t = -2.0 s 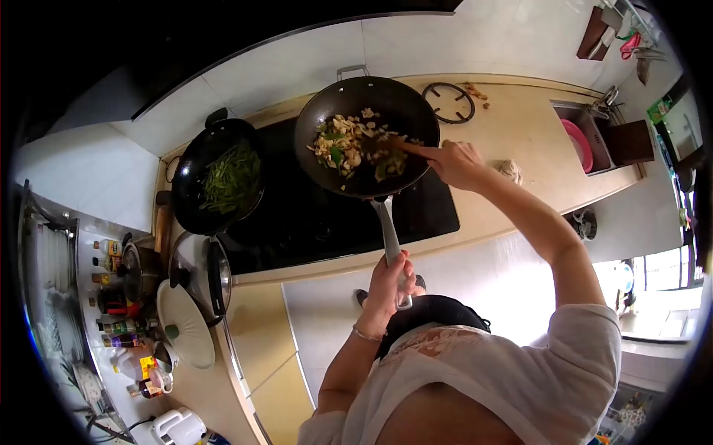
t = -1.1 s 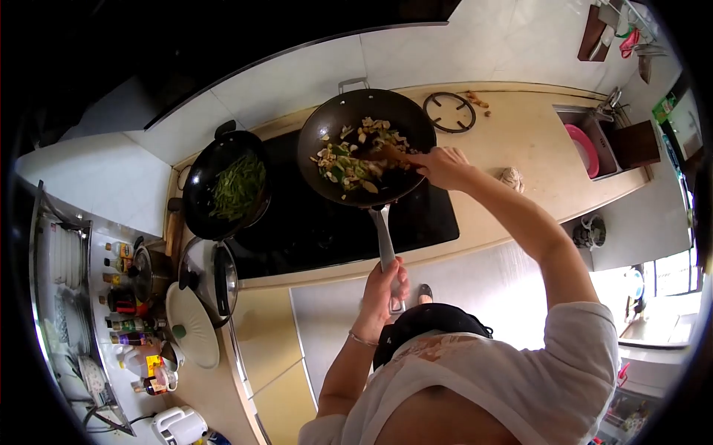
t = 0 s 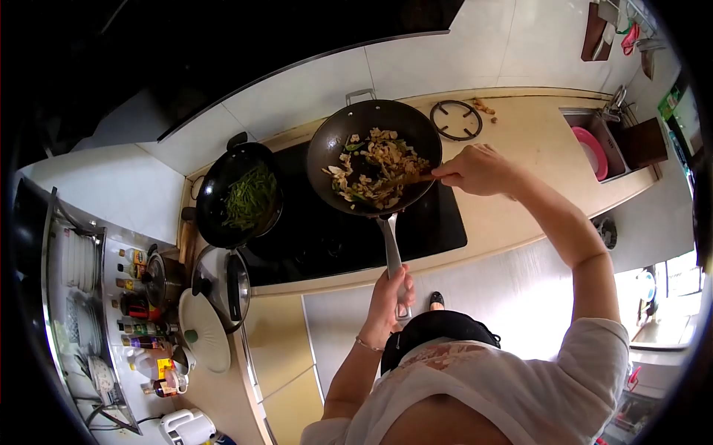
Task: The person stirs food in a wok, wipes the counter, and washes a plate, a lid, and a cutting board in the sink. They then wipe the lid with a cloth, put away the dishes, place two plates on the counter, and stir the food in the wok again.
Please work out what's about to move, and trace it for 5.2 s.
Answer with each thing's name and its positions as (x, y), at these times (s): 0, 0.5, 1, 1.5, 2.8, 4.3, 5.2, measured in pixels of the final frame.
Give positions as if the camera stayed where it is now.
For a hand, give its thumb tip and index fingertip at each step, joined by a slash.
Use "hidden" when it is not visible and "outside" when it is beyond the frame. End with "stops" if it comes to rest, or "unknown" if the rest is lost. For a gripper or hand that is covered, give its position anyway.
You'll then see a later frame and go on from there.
wooden spatula: (417, 179) (380, 138) (359, 145) (409, 198) (419, 126) (414, 178) (401, 122)
right hand: (446, 179)/(435, 175) (393, 150)/(386, 142) (379, 165)/(376, 159) (443, 189)/(434, 188) (445, 115)/(449, 124) (438, 178)/(430, 176) (426, 118)/(417, 117)

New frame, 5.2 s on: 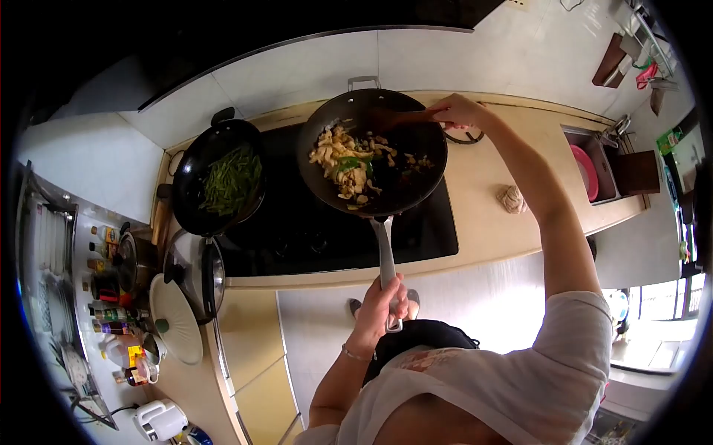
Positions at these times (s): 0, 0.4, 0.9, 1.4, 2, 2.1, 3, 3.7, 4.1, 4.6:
wooden spatula: (408, 117) (372, 155) (410, 188) (430, 142) (438, 172) (418, 167) (374, 182) (379, 138) (398, 150) (403, 174)
right hand: (436, 117)/(425, 114) (407, 160)/(390, 155) (447, 192)/(437, 188) (456, 131)/(447, 130) (459, 163)/(452, 158) (442, 161)/(438, 155) (400, 175)/(393, 176) (407, 149)/(391, 141) (412, 149)/(401, 146) (433, 173)/(422, 174)

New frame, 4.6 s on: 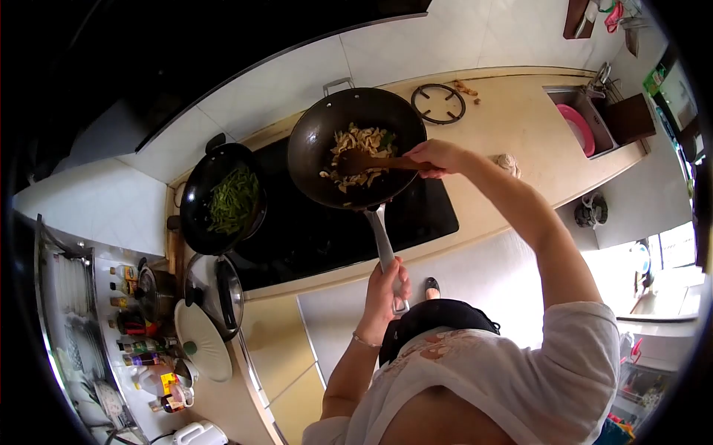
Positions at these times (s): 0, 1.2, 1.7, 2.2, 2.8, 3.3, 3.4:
wooden spatula: (387, 162) (413, 169) stops
beige dishcloth: (506, 166) (506, 166) (506, 166) (506, 166) (502, 165) (525, 170) (558, 154)
right hand: (414, 156)/(405, 160) (390, 79)/(395, 44) unknown

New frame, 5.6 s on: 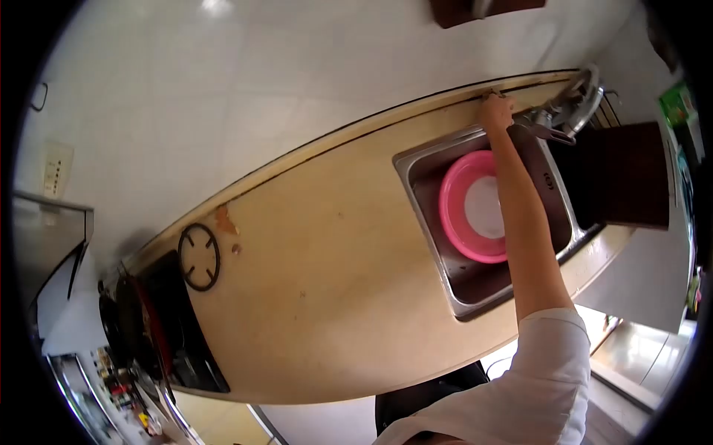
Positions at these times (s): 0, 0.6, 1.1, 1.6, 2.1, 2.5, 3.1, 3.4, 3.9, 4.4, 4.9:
beige dishcloth: (492, 97) (332, 170) (312, 203) (353, 260) (216, 309) (218, 361) (243, 381) (314, 374) (398, 373) (614, 246) (632, 247)
left hand: (229, 444)/outside outside outside (308, 439)/(286, 442) outside outside (340, 444)/outside (321, 439)/(302, 438) (293, 423)/(270, 417) (362, 409)/(335, 405) (426, 402)/(412, 396)
right hand: (487, 101)/(491, 100) (341, 180)/(333, 179) (323, 206)/(316, 209) (375, 257)/(364, 259) (218, 322)/(208, 317) (219, 372)/(214, 372) (251, 396)/(247, 397) (324, 397)/(317, 397) (407, 397)/(394, 392) (607, 255)/(609, 240) (634, 238)/(629, 233)

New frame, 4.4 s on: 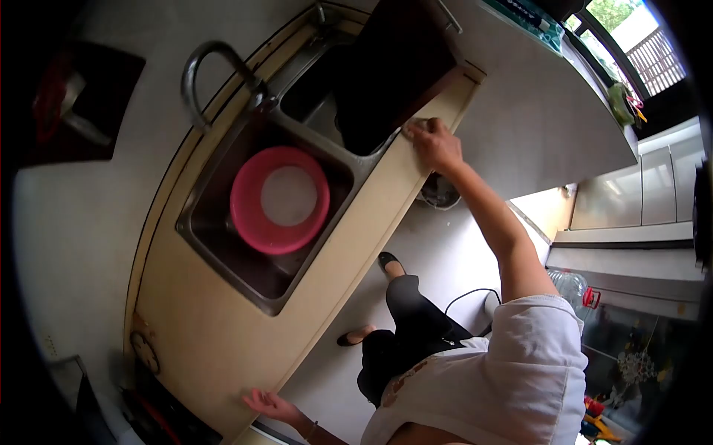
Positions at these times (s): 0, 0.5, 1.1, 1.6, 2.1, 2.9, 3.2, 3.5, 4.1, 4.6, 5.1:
beige dishcloth: (416, 128) (466, 109) (288, 189) (290, 190) (274, 214) (265, 179) (254, 198) (251, 211) (281, 194) (252, 186) (279, 191)
white plate with leaf pattern: (289, 196) (289, 196) (289, 196) (289, 200) (275, 199) (257, 204) (273, 201) (265, 202) (245, 216) (254, 188) (245, 205)
left hand: (266, 394)/(243, 396) (271, 371)/(248, 368) (268, 230)/(264, 228) (278, 219)/(277, 222) (257, 220)/(267, 220) (248, 223)/(245, 224) (252, 218)/(260, 221) (239, 228)/(250, 225) (236, 238)/(234, 242) (269, 214)/(273, 204) (259, 233)/(263, 226)
right hand: (421, 142)/(410, 126) (466, 98)/(458, 97) (291, 191)/(293, 187) (291, 178)/(292, 175) (278, 226)/(276, 222) (270, 191)/(264, 182) (253, 205)/(253, 200) (257, 230)/(257, 224) (291, 195)/(286, 188) (256, 190)/(255, 186) (281, 195)/(279, 189)

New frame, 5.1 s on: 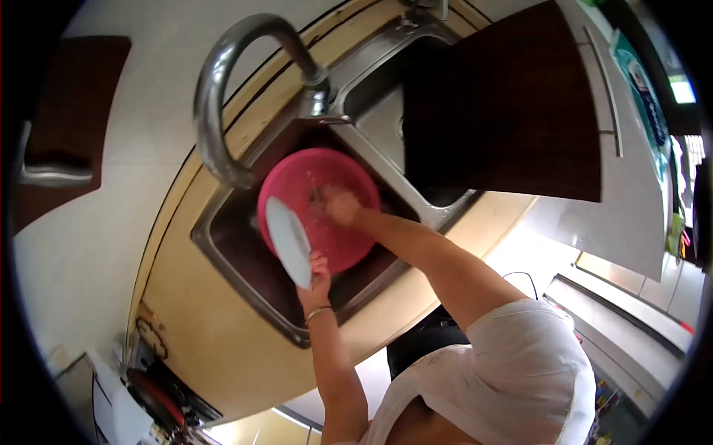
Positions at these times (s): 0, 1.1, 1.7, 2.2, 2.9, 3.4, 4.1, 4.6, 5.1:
beige dishcloth: (320, 200) (491, 85) (472, 177) (439, 117) (438, 108) (348, 205) (331, 217) (330, 213) (336, 212)
white plate with leaf pattern: (289, 241) (282, 251) (280, 251) (279, 250) (278, 249) (265, 275) (273, 259) (303, 222) (279, 254)
left hand: (298, 263)/(303, 254) (289, 269)/(293, 255) (280, 266)/(287, 255) (283, 266)/(287, 255) (284, 264)/(283, 249) (279, 284)/(281, 270) (291, 266)/(296, 262) (312, 236)/(314, 225) (312, 239)/(313, 241)
right hand: (322, 206)/(320, 196) (504, 92)/(502, 82) (490, 190)/(468, 186) (449, 136)/(446, 129) (449, 119)/(445, 111) (345, 209)/(337, 206) (335, 207)/(336, 208) (329, 197)/(314, 197) (329, 209)/(323, 186)

